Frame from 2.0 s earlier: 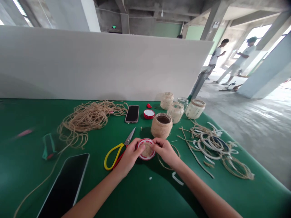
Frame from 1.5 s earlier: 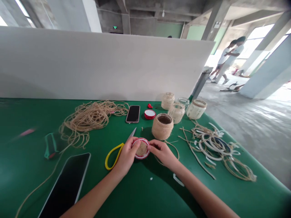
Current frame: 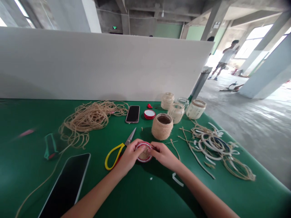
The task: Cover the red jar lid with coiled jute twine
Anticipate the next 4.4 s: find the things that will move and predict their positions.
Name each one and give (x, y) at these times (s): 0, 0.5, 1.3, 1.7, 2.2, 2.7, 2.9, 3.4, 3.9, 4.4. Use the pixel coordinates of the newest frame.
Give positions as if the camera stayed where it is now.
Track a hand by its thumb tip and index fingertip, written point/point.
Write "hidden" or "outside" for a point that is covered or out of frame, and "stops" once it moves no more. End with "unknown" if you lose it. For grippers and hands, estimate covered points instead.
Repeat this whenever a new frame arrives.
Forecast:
strand of jute twine: (176, 151) (186, 158) (189, 159) (189, 159) (188, 159) (188, 159) (188, 159) (185, 159) stops
left hand: (146, 146)/(147, 145) (141, 141)/(142, 141) (146, 147)/(148, 144) (145, 144)/(147, 142) (146, 146)/(147, 139) (143, 143)/(146, 139) (143, 143)/(146, 139) (138, 142)/(136, 139) (144, 143)/(146, 140) (144, 143)/(146, 143)
right hand: (148, 149)/(151, 154) (150, 146)/(147, 141) (150, 151)/(152, 156) (149, 148)/(148, 149) (150, 146)/(147, 144) (150, 145)/(147, 144) (150, 145)/(147, 144) (147, 149)/(144, 145) (150, 146)/(148, 147) (150, 147)/(148, 144)

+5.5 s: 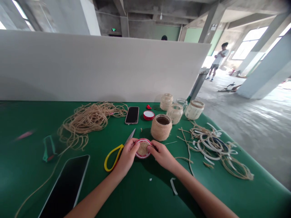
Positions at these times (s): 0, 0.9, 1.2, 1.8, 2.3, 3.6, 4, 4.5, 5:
red jar lid with coiled twine: (143, 148) (144, 152) (144, 153) (143, 150) (141, 148) (145, 152) (145, 148) (147, 153) (142, 150)
strand of jute twine: (182, 157) (183, 158) (184, 158) (182, 157) (178, 158) (180, 157) (181, 162) (176, 175) (170, 172)
left hand: (141, 142)/(142, 143) (141, 144)/(142, 147) (142, 144)/(146, 145) (141, 142)/(143, 142) (138, 141)/(141, 141) (143, 143)/(143, 143) (141, 142)/(140, 142) (144, 146)/(144, 149) (141, 143)/(142, 144)
right hand: (149, 146)/(150, 151) (150, 148)/(154, 153) (150, 148)/(154, 153) (150, 144)/(147, 144) (145, 152)/(148, 154) (150, 149)/(148, 143) (150, 146)/(149, 147) (149, 148)/(152, 153) (148, 149)/(147, 149)

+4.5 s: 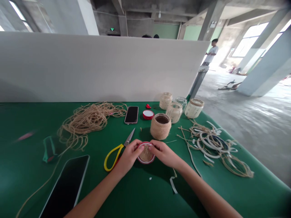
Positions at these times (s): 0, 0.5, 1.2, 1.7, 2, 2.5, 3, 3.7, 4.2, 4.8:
red jar lid with coiled twine: (146, 153) (141, 149) (143, 145) (145, 150) (145, 153) (145, 149) (145, 148) (145, 154) (143, 149) (143, 148)
strand of jute twine: (175, 173) (169, 171) (167, 168) (166, 167) (167, 168) (167, 166) (166, 166) (166, 166) (158, 154) (150, 142)
left hand: (143, 146)/(143, 148) (140, 142)/(141, 143) (139, 141)/(139, 144) (142, 143)/(142, 142) (142, 145)/(143, 145) (143, 143)/(142, 142) (142, 143)/(141, 142) (144, 146)/(147, 147) (140, 142)/(142, 143) (141, 141)/(141, 143)
right hand: (148, 147)/(151, 152) (147, 148)/(146, 149) (148, 145)/(149, 147) (149, 146)/(152, 151) (147, 148)/(150, 153) (149, 145)/(146, 144) (148, 145)/(151, 150) (148, 149)/(148, 152) (149, 145)/(148, 142) (154, 141)/(151, 142)

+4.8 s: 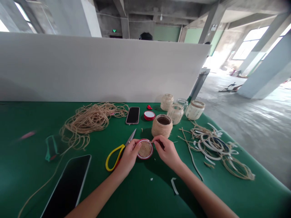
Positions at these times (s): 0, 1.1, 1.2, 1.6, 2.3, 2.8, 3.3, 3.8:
right hand: (156, 142)/(152, 143) (149, 146)/(148, 147) (150, 147)/(147, 147) (149, 147)/(146, 143) (149, 153)/(144, 144) (149, 153)/(144, 144) (151, 144)/(147, 146) (149, 148)/(149, 152)

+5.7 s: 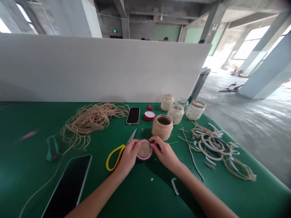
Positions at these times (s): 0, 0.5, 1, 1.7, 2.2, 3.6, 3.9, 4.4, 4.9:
red jar lid with coiled twine: (144, 150) (143, 150) (146, 153) (147, 155) (145, 152) stops
left hand: (142, 142)/(143, 144) (142, 142)/(143, 144) (146, 146)/(145, 149) (146, 148)/(146, 151) (140, 142)/(144, 144) (142, 143)/(141, 143) stops
right hand: (153, 144)/(149, 141) (153, 147)/(147, 143) (152, 146)/(151, 146) (149, 146)/(146, 147) (150, 145)/(147, 145) (152, 147)/(147, 145) (151, 149)/(147, 145) (151, 148)/(150, 149) (152, 147)/(150, 147)

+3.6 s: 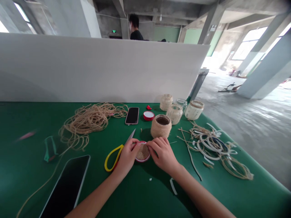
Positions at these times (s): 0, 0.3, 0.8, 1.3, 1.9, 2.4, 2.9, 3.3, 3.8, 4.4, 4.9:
right hand: (150, 147)/(146, 145) (150, 149)/(145, 145) (150, 148)/(148, 149) (151, 148)/(149, 147) (150, 148)/(147, 148) (149, 145)/(148, 147) (148, 144)/(149, 151) (148, 144)/(148, 152) (147, 146)/(145, 150) stops

